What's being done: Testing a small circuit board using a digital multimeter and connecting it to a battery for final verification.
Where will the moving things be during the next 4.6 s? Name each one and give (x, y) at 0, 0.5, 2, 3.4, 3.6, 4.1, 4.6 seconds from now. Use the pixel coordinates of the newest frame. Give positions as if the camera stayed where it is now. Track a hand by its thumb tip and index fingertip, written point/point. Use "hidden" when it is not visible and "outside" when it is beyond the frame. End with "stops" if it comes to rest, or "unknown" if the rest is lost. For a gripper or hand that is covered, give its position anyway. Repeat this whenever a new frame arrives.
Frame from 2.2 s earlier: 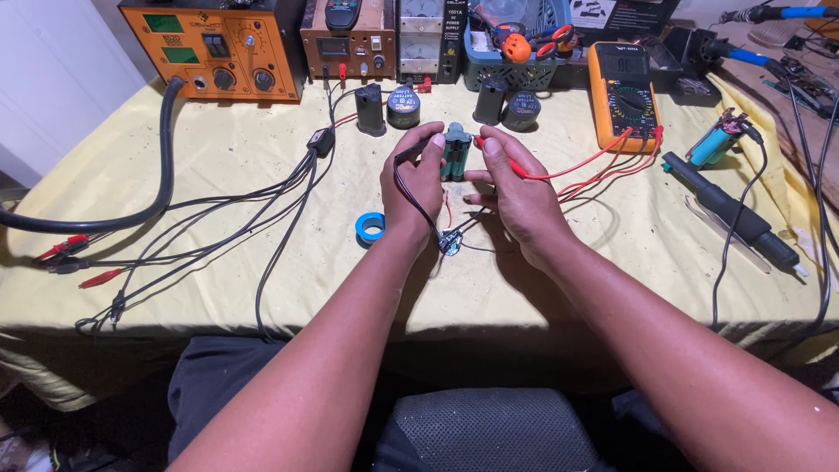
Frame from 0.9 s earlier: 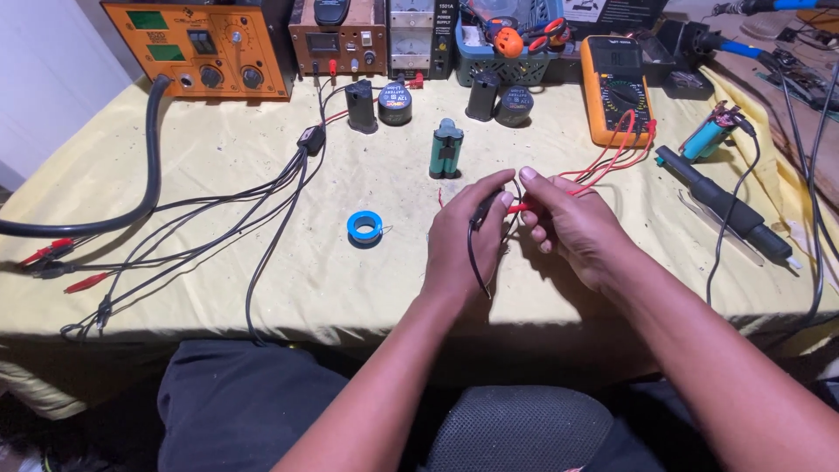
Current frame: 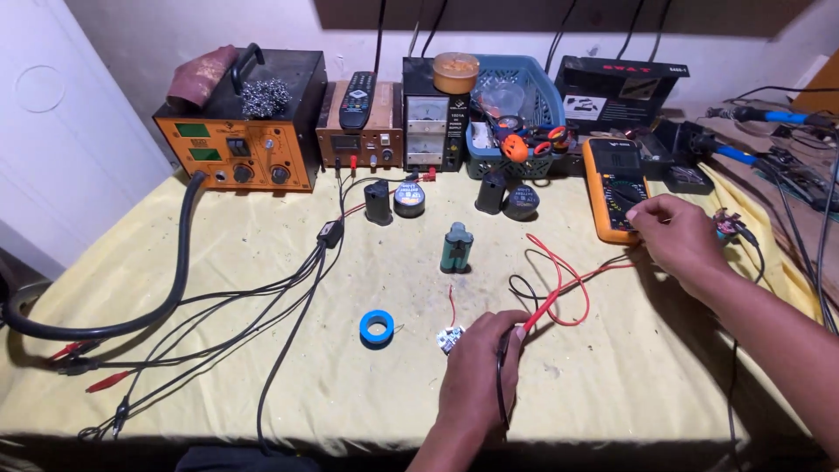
orange multimeter's rotary dial: (627, 205) (625, 192) (622, 179) stops
right hand: (632, 212)/(631, 221) (627, 190)/(637, 200) (617, 167)/(635, 165) (625, 168)/(616, 188) (622, 169)/(616, 190) (590, 230)/(596, 251) (620, 172)/(626, 206)

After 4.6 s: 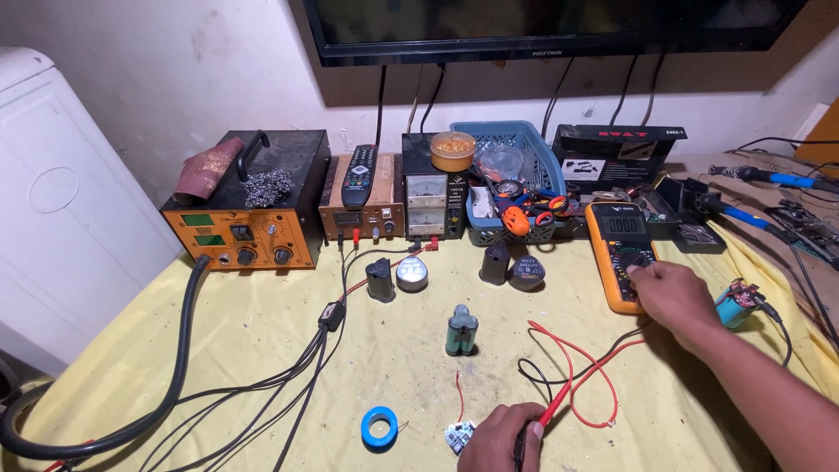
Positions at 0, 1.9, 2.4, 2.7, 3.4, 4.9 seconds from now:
red multimeter test probe: (554, 404) (556, 407) (545, 387) (538, 375) (519, 342) (510, 348)
black multimeter test probe: (520, 444) (522, 447) (496, 445) (478, 444) (419, 344) (426, 335)
left hand: (536, 420)/(546, 413) (539, 425)/(549, 414) (550, 445)/(548, 419) (508, 425)/(498, 391) (446, 331)/(446, 315) (447, 326)/(455, 318)
right hand: (632, 264)/(642, 298) (561, 430)/(545, 453) unknown

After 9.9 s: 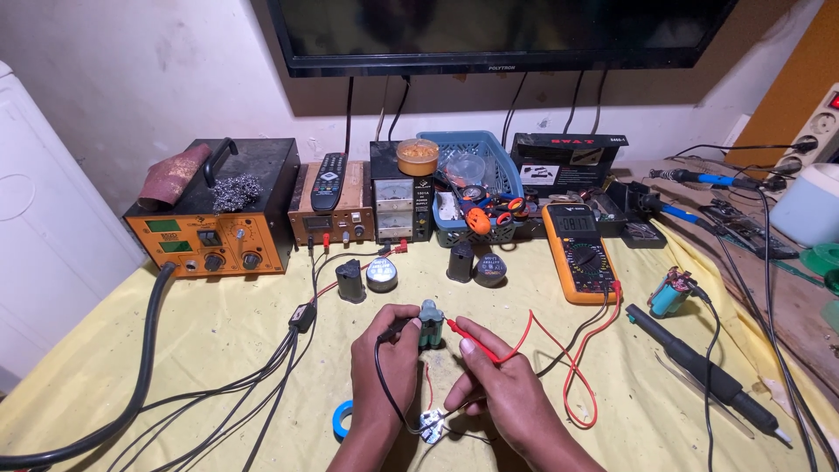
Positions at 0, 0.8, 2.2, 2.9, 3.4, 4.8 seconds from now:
red multimeter test probe: (473, 340) (473, 341) (474, 342) (524, 347) (538, 391) (507, 428)
black multimeter test probe: (392, 332) (392, 331) (394, 330) (452, 377) (495, 373) (482, 452)
left hand: (413, 321)/(424, 318) (412, 321)/(424, 319) (413, 321)/(424, 316) (466, 351)/(475, 329) (502, 456)/(507, 347) (510, 454)/(509, 437)
right hand: (464, 341)/(454, 318) (464, 341)/(455, 317) (467, 343)/(456, 318) (519, 338)/(493, 329) (521, 376)/(492, 367) (510, 434)/(506, 445)

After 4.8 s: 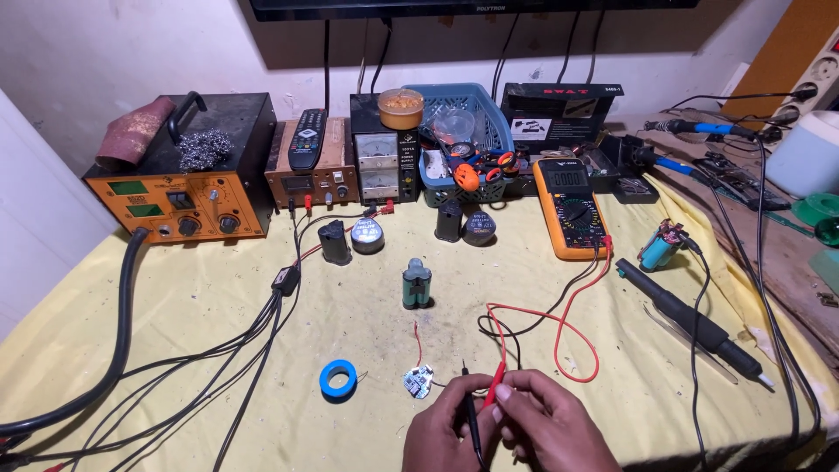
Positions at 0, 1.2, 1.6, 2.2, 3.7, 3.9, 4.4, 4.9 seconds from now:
red multimeter test probe: (496, 383) (486, 403) (486, 404) (491, 403) (496, 407) (497, 406) (506, 401) (528, 361)
black multimeter test probe: (471, 406) (465, 382) (463, 378) (468, 378) (479, 381) (478, 379) (500, 374) (508, 354)
left hand: (498, 407)/(497, 391) (486, 434)/(483, 356) (479, 429)/(486, 367) (479, 420)/(487, 374) (484, 433)/(495, 375) (486, 432)/(495, 374) (497, 424)/(475, 360) (492, 430)/(508, 395)
right hand: (499, 389)/(495, 398) (469, 407)/(475, 414) (472, 408)/(464, 404) (471, 408)/(473, 413) (486, 406)/(481, 403) (488, 409)/(480, 404) (498, 390)/(507, 369) (507, 368)/(506, 350)

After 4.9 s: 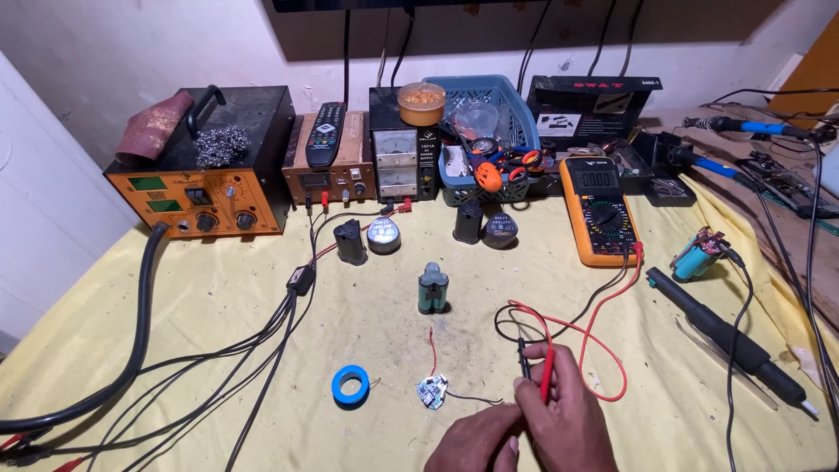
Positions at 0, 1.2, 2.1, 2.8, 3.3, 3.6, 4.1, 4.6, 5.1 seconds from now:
left hand: (507, 446)/(525, 409) (502, 452)/(532, 439) (505, 450)/(531, 443) stops

